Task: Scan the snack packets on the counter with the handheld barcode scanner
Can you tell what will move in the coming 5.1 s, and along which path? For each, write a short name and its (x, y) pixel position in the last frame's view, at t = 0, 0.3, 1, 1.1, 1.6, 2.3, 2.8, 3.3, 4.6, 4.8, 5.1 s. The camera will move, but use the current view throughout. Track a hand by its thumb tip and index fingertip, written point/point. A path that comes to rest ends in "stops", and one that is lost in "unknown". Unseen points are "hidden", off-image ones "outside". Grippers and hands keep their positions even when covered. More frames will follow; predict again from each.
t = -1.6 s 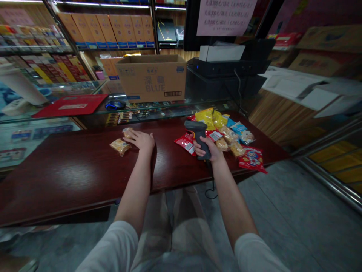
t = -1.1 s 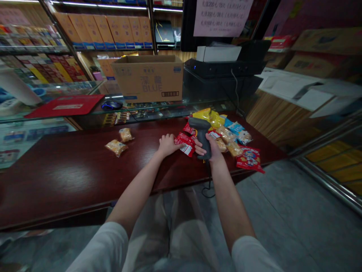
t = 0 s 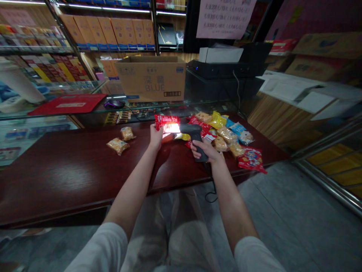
dark gray handheld barcode scanner: (196, 138) (195, 138) (195, 138) (195, 137) (198, 137) (198, 136) (197, 136) (197, 137) (200, 135) (205, 132) (216, 133)
red snack packet: (167, 124) (167, 123) (149, 132) (139, 134) (113, 146) stops
yellow snack packet: (183, 135) (183, 135) (183, 135) (183, 135) (181, 132) (178, 135) (174, 132) (171, 124) (143, 131) (133, 133) (133, 136)
left hand: (164, 126)/(159, 125) (161, 126)/(157, 124) (165, 134)/(161, 129) (159, 133)/(150, 129) (178, 135)/(172, 130) (179, 139)/(177, 126) (178, 137)/(176, 127) (173, 133)/(171, 120) (165, 133)/(161, 131) (157, 132)/(150, 131) (180, 135)/(177, 128)
right hand: (192, 142)/(195, 143) (193, 141)/(195, 143) (193, 141)/(193, 142) (193, 141)/(194, 142) (196, 139)/(196, 142) (197, 138)/(191, 138) (196, 138)/(191, 138) (194, 142)/(190, 139) (197, 140)/(193, 137) (203, 136)/(201, 139) (212, 137)/(214, 142)

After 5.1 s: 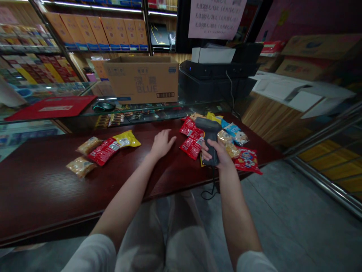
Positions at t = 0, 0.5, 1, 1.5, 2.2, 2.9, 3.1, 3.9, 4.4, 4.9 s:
dark gray handheld barcode scanner: (210, 135) (211, 141) (184, 137) (185, 138) (189, 137) (195, 134) (195, 134) (190, 137) (182, 142) (183, 142)
red snack packet: (192, 147) (182, 135) (154, 128) (156, 130) (139, 141) (129, 145) stops
red snack packet: (189, 128) (189, 128) (189, 128) (189, 128) (189, 128) (189, 128) (169, 131) (161, 126) stops
left hand: (174, 138)/(171, 131) (182, 139)/(177, 133) (161, 131)/(155, 125) (162, 132)/(157, 124) (166, 138)/(161, 133) (185, 145)/(186, 137) (177, 137)/(174, 136) (168, 135)/(162, 119) (163, 135)/(159, 117) (164, 135)/(161, 117)
right hand: (206, 140)/(208, 144) (206, 145)/(207, 145) (180, 139)/(178, 138) (180, 141)/(180, 140) (185, 139)/(185, 140) (192, 135)/(194, 141) (192, 135)/(190, 136) (186, 140)/(182, 138) (178, 147)/(176, 144) (178, 148)/(177, 145)

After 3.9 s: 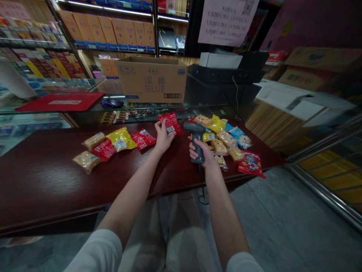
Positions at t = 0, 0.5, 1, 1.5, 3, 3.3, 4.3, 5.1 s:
dark gray handheld barcode scanner: (197, 137) (189, 141) (190, 142) (191, 140) (203, 135) (205, 135) (199, 137) (190, 141)
red snack packet: (170, 125) (167, 123) (168, 124) (163, 122) (140, 132) stops
small tan biscuit packet: (203, 120) (203, 120) (203, 120) (203, 120) (203, 120) (204, 119) hidden (167, 135)
left hand: (174, 134)/(168, 119) (169, 134)/(166, 116) (170, 134)/(168, 117) (167, 132)/(159, 117) (185, 130)/(183, 123) (196, 129)/(199, 115) unknown
right hand: (193, 139)/(189, 138) (185, 146)/(183, 143) (185, 147)/(184, 144) (187, 145)/(184, 142) (198, 136)/(195, 134) (202, 135)/(199, 135) (195, 139)/(192, 137) (186, 146)/(184, 143)

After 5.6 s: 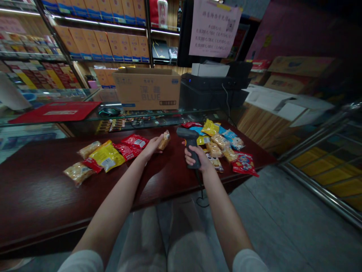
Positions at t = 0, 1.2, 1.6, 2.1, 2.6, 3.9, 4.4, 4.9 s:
dark gray handheld barcode scanner: (191, 143) (220, 142) (242, 143) (217, 138) (200, 136) (189, 140) (195, 135) (207, 131)
small tan biscuit packet: (164, 141) (149, 139) (149, 143) stops
white and yellow cartoon snack packet: (215, 162) (215, 162) (215, 162) (191, 152) (174, 144) (164, 132) (143, 133) (145, 138)
left hand: (164, 135)/(165, 140) (151, 143)/(147, 137) (190, 158)/(193, 147) (191, 156)/(187, 153) (176, 147)/(171, 138) (158, 134)/(162, 132) (144, 135)/(138, 127) (167, 140)/(168, 136)
right hand: (188, 147)/(183, 144) (216, 143)/(215, 145) (238, 145)/(232, 143) (215, 141)/(211, 142) (196, 133)/(193, 134) (187, 142)/(184, 143) (194, 136)/(191, 138) (205, 129)/(203, 133)

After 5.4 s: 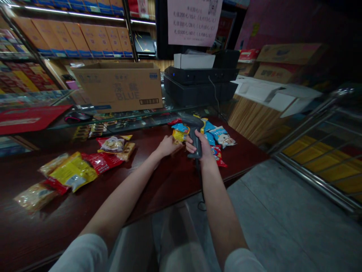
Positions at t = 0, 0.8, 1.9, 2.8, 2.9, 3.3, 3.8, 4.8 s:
dark gray handheld barcode scanner: (194, 131) (176, 143) (177, 141) (214, 139) (213, 139) (204, 141) (177, 146) (177, 147)
clear-wrapped golden pastry: (176, 144) (144, 139) (110, 130) (109, 143) stops
clear-wrapped golden pastry: (188, 140) (188, 140) (188, 140) (191, 139) (191, 139) (159, 129) (139, 133) (136, 132)
left hand: (182, 145)/(174, 142) (137, 130)/(146, 130) (119, 132)/(105, 124) (196, 143)/(190, 145) (195, 143)/(190, 144) (165, 131)/(164, 132) (137, 133)/(141, 132) (138, 139)/(134, 127)
right hand: (193, 128)/(186, 131) (174, 145)/(170, 146) (175, 143)/(170, 145) (216, 138)/(209, 142) (216, 138)/(209, 142) (203, 139)/(199, 143) (175, 145)/(170, 148) (175, 147)/(169, 148)

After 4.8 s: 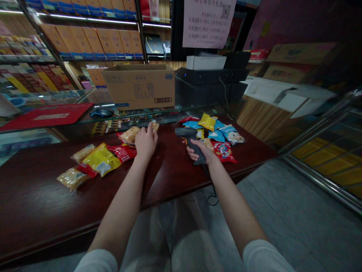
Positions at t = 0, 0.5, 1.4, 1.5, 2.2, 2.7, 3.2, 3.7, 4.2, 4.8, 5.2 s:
dark gray handheld barcode scanner: (191, 141) (195, 138) (208, 132) (211, 131) (214, 133) (213, 135) (205, 141) stops
clear-wrapped golden pastry: (153, 127) (149, 134) (146, 141) (146, 142) (146, 142) (146, 142) (146, 142) (146, 142) (146, 142) (146, 142) hidden
yellow snack packet: (199, 134) (199, 134) (199, 134) (199, 134) (197, 133) (189, 133) (159, 133) (159, 134) (161, 135) (141, 136) (144, 136)
left hand: (155, 133)/(151, 123) (159, 137)/(158, 136) (167, 134)/(165, 128) (180, 135)/(176, 128) (192, 137)/(185, 136) (178, 134)/(174, 129) (156, 133)/(153, 132) (160, 132)/(157, 132) (162, 132)/(159, 132) (134, 129)/(122, 121) (158, 139)/(152, 136)
right hand: (190, 140)/(183, 142) (193, 137)/(187, 140) (205, 130)/(202, 135) (208, 129)/(205, 134) (213, 130)/(207, 134) (211, 133)/(205, 134) (206, 142)/(200, 144) (203, 145)/(203, 147) (204, 146)/(205, 149) (205, 143)/(203, 146) (205, 144)/(202, 146)

